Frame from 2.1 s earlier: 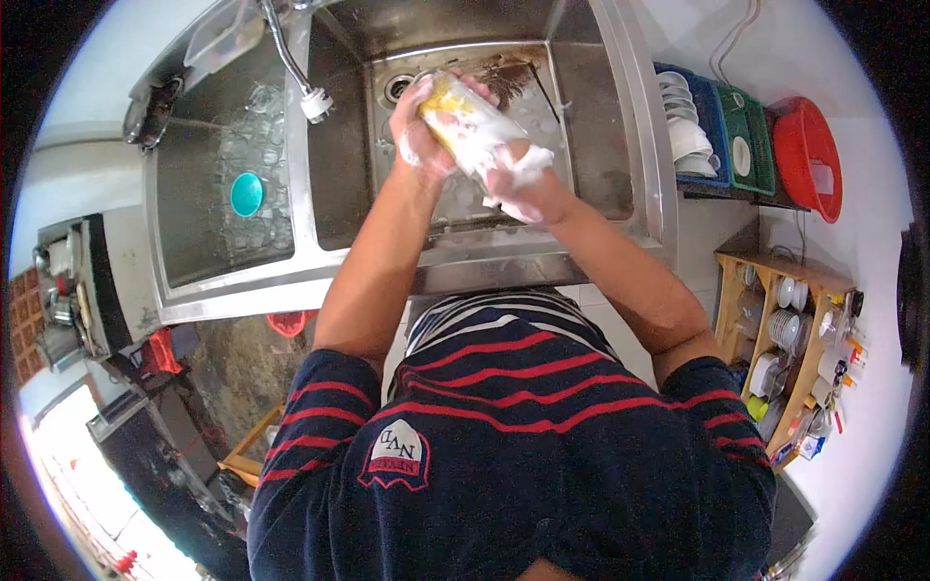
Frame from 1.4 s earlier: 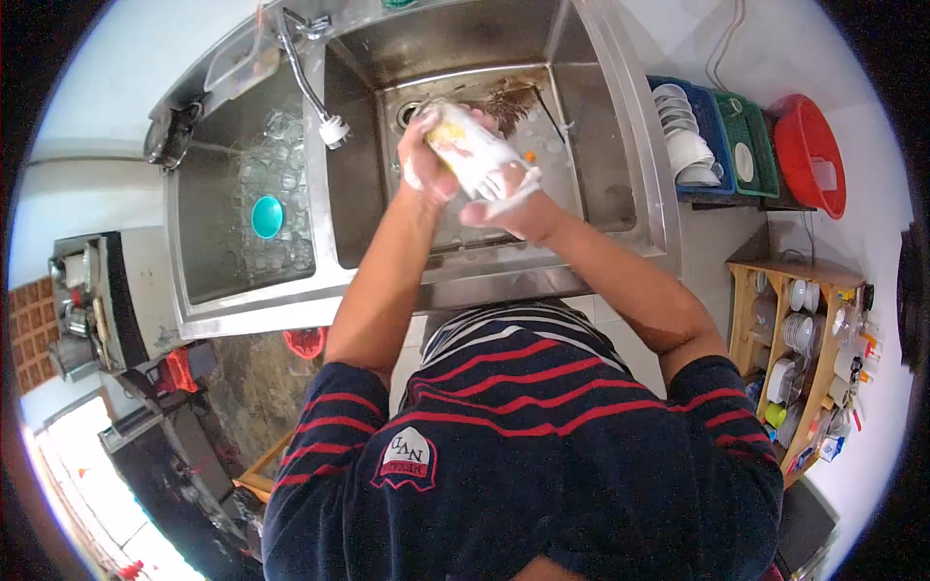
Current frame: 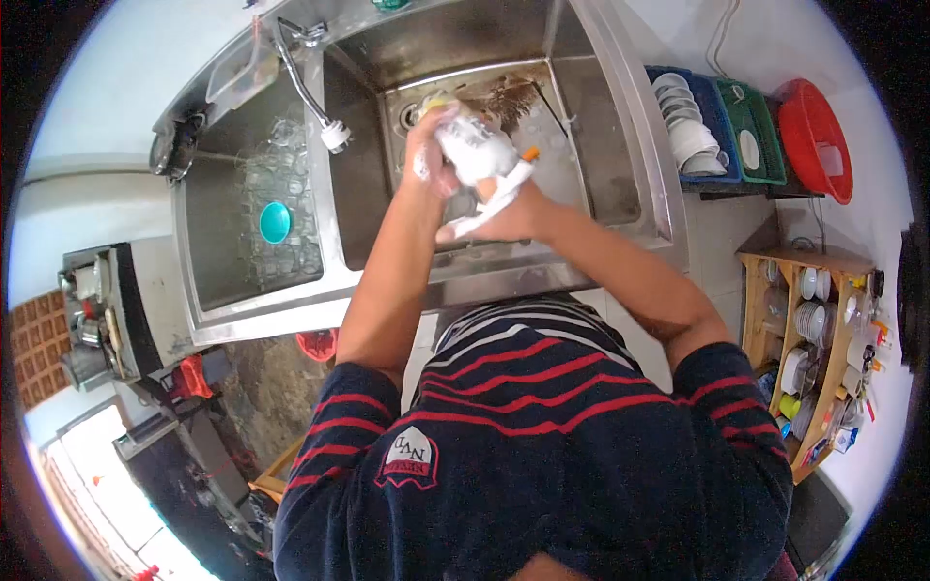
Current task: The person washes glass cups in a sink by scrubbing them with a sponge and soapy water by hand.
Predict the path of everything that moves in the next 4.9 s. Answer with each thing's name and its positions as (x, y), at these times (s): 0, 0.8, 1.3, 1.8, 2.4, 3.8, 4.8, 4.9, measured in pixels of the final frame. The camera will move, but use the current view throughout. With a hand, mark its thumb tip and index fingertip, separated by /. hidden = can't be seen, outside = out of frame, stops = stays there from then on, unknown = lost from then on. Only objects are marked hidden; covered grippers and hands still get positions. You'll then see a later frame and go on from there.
tall clear glass: (468, 141) (458, 146) (466, 147) (450, 149) (459, 133) (456, 139) (453, 143) (464, 145)
yellow sponge: (459, 131) (444, 137) (458, 132) (436, 140) (444, 118) (458, 141) (450, 133) (460, 135)
left hand: (448, 104)/(468, 105) (418, 108)/(460, 104) (425, 103)/(458, 104) (409, 117)/(447, 100) (444, 108)/(469, 105) (424, 100)/(447, 98) (421, 108)/(447, 99) (437, 108)/(454, 103)
right hand: (446, 210)/(447, 146) (456, 188)/(440, 139) (440, 218)/(438, 134) (448, 213)/(432, 142) (442, 212)/(438, 144) (452, 221)/(454, 163) (468, 172)/(455, 135) (461, 186)/(452, 139)

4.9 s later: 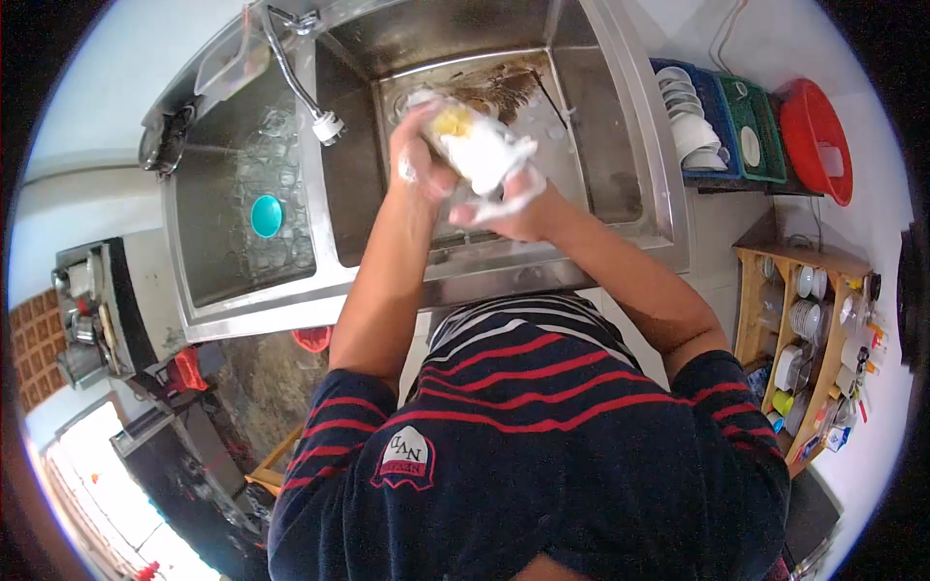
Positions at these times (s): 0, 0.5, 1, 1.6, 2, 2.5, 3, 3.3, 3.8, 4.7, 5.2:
tall clear glass: (462, 139) (463, 146) (456, 139) (421, 148) (479, 189) (421, 155) (438, 146) (425, 140) (483, 189) (475, 198) (458, 197)
yellow sponge: (459, 131) (463, 148) (460, 139) (528, 151) (468, 158) (520, 137) (483, 171) (503, 168) (457, 136) (479, 135) (469, 129)
left hand: (434, 100)/(452, 95) (444, 101)/(465, 102) (431, 112)/(461, 107) (378, 113)/(411, 111) (425, 120)/(471, 121) (374, 124)/(409, 115) (401, 119)/(431, 105) (394, 117)/(424, 101) (429, 125)/(475, 119) (440, 142)/(479, 143) (430, 150)/(479, 153)
right hand: (460, 185)/(450, 134) (456, 217)/(458, 147) (474, 201)/(468, 154) (530, 184)/(530, 157) (493, 149)/(481, 124) (518, 155)/(534, 138) (509, 151)/(498, 146) (526, 185)/(519, 161) (466, 151)/(455, 139) (482, 143)/(490, 112) (468, 140)/(463, 122)

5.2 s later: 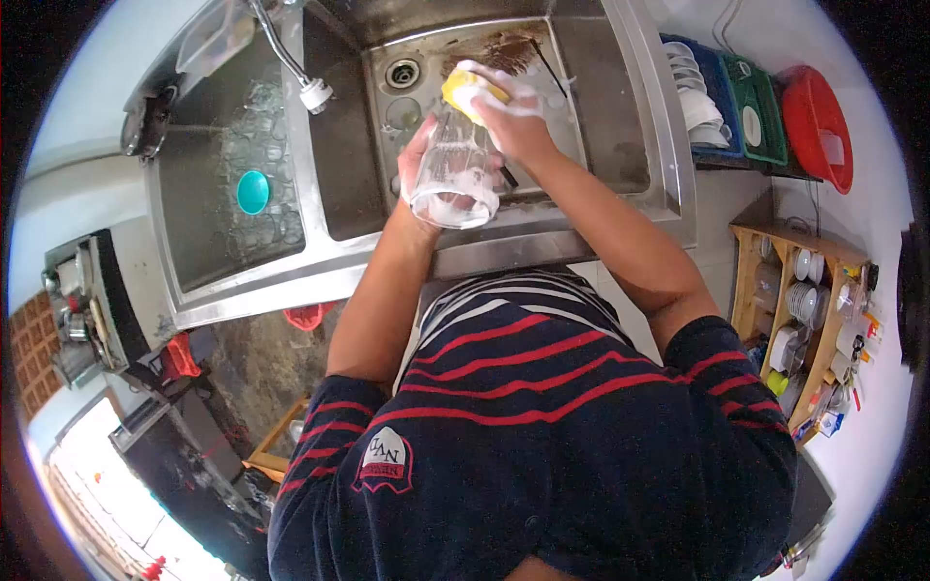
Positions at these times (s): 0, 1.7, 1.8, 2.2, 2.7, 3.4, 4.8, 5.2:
tall clear glass: (459, 163) (463, 162) (465, 162) (481, 166) (484, 170) (476, 156) (474, 176) (455, 176)
yellow sponge: (471, 92) (489, 96) (495, 96) (510, 96) (508, 101) (474, 170) (489, 119) (493, 128)
left hand: (429, 113)/(482, 117) (449, 120)/(481, 116) (452, 116)/(484, 111) (463, 118)/(495, 124) (463, 115)/(506, 126) (444, 118)/(483, 118) (453, 116)/(488, 115) (455, 106)/(503, 115)
right hand: (470, 103)/(464, 84) (485, 127)/(486, 109) (485, 126)/(489, 107) (504, 101)/(505, 86) (500, 120)/(500, 106) (480, 183)/(481, 147) (494, 125)/(503, 91) (496, 156)/(501, 118)

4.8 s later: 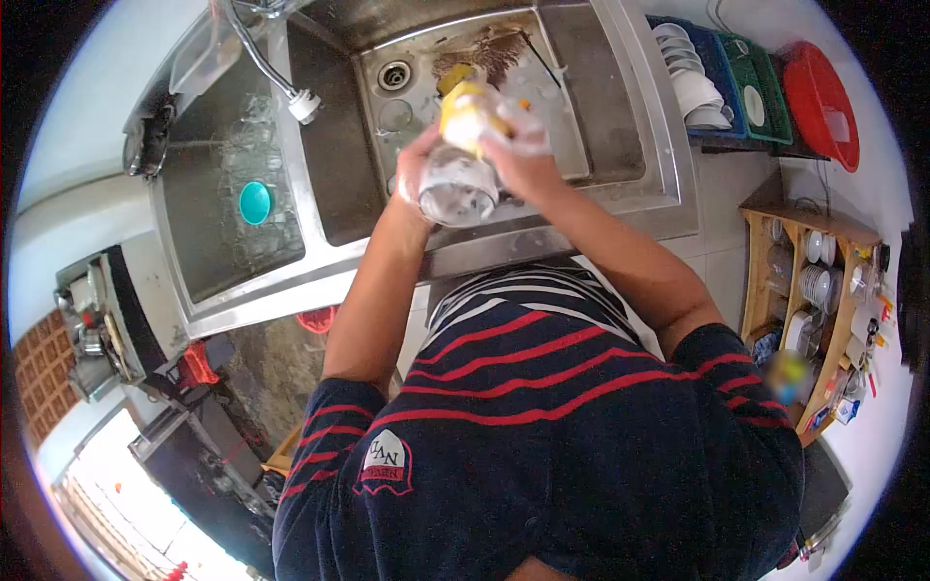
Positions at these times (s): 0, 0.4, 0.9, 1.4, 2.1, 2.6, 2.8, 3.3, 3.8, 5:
tall clear glass: (461, 174) (442, 176) (335, 205) (234, 232) (202, 255) (183, 205) (188, 175) (196, 156) (211, 145) (217, 144)
yellow sponge: (469, 116) (469, 125) (496, 108) (509, 127) (511, 130) (505, 132) (515, 133) (517, 134) (525, 138) (472, 134)
left hand: (435, 116)/(470, 112) (433, 107)/(482, 110) (269, 187)/(318, 161) (198, 225)/(222, 211) (192, 268)/(190, 234) (183, 210)/(166, 194) (182, 187)/(175, 171) (199, 157)/(196, 145) (210, 146)/(210, 137) (224, 170)/(221, 161)
right hand: (475, 122)/(481, 87) (475, 153)/(475, 115) (505, 84)/(499, 78) (517, 103)/(517, 102) (511, 105)/(516, 104) (505, 104)/(513, 105) (515, 105)/(524, 106) (523, 109)/(530, 108) (532, 116)/(540, 113) (483, 111)/(488, 105)

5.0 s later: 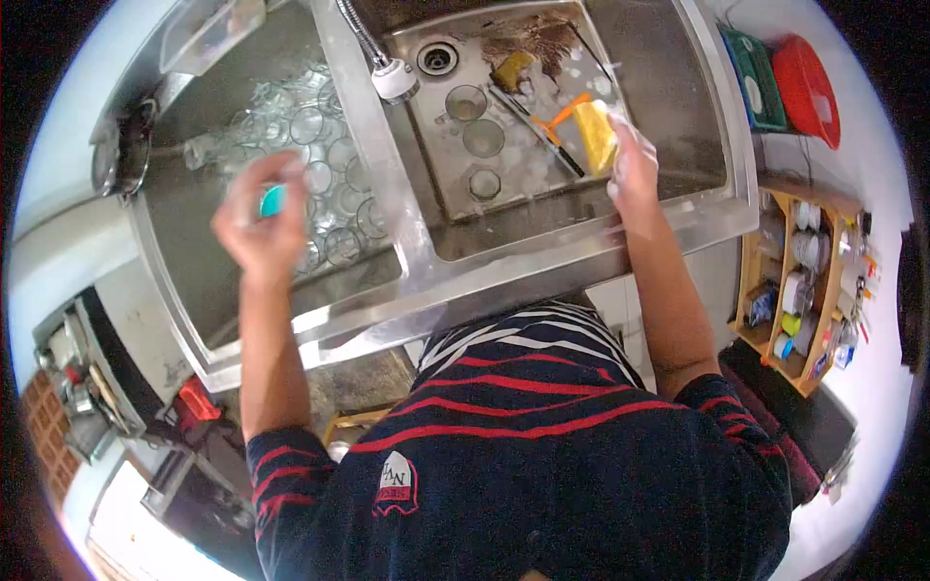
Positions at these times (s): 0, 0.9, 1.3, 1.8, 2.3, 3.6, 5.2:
yellow sponge: (594, 137) (690, 144) (675, 139) (683, 126) (687, 126) (597, 99) (595, 114)
clear glass mug with handle: (465, 106) (501, 47) (607, 8) (618, 64) (625, 86) (587, 102) (582, 113)
left hand: (297, 162)/(290, 147) (483, 41)/(480, 49) (574, 9)/(593, 1) (611, 52)/(627, 68) (641, 83)/(643, 80) (561, 64)/(579, 64) (545, 69)/(562, 77)
right hand: (615, 116)/(606, 107) (715, 136)/(694, 121) (703, 121)/(681, 110) (713, 117)/(687, 102) (677, 131)/(692, 115) (614, 147)/(607, 121) (624, 160)/(614, 138)

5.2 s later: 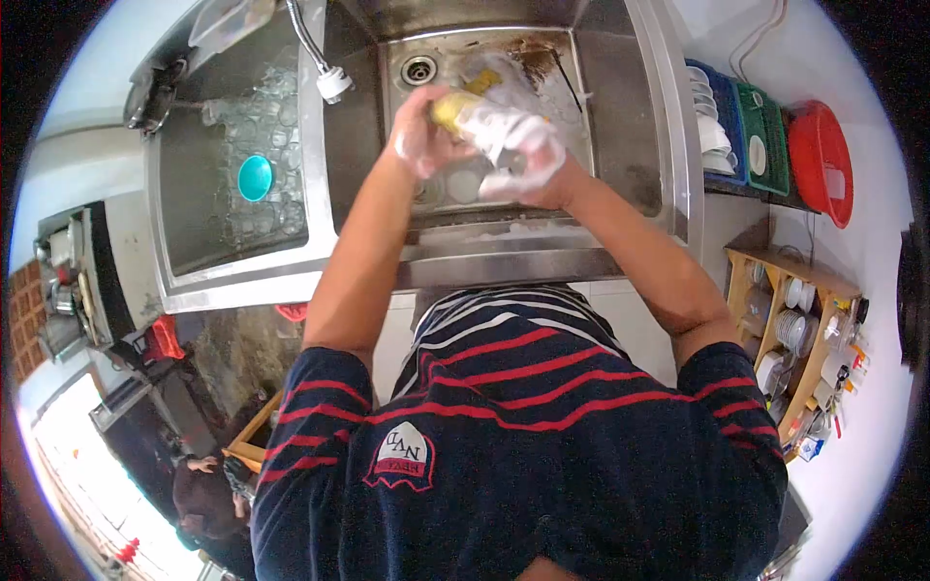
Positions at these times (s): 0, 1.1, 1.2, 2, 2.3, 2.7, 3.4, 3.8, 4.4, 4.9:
yellow sponge: (462, 115) (468, 126) (470, 131) (492, 136) (488, 140) (541, 125) (505, 85) (508, 76) (498, 90) (489, 111)
clear glass mug with handle: (468, 118) (472, 125) (472, 126) (475, 135) (467, 138) (468, 131) (493, 136) (497, 146) (485, 153) (484, 165)
left hand: (436, 77)/(458, 85) (448, 85)/(456, 89) (439, 81)/(446, 86) (478, 129)/(459, 110) (468, 134)/(453, 121) (443, 119)/(443, 120) (470, 130)/(492, 120) (469, 126)/(513, 136) (458, 121)/(511, 137) (457, 122)/(490, 121)
right hand: (488, 159)/(484, 139) (477, 138)/(477, 126) (489, 134)/(484, 120) (501, 116)/(497, 116) (506, 128)/(502, 122) (564, 113)/(556, 106) (483, 117)/(496, 92) (498, 93)/(513, 72) (487, 110)/(489, 84) (482, 133)/(490, 102)

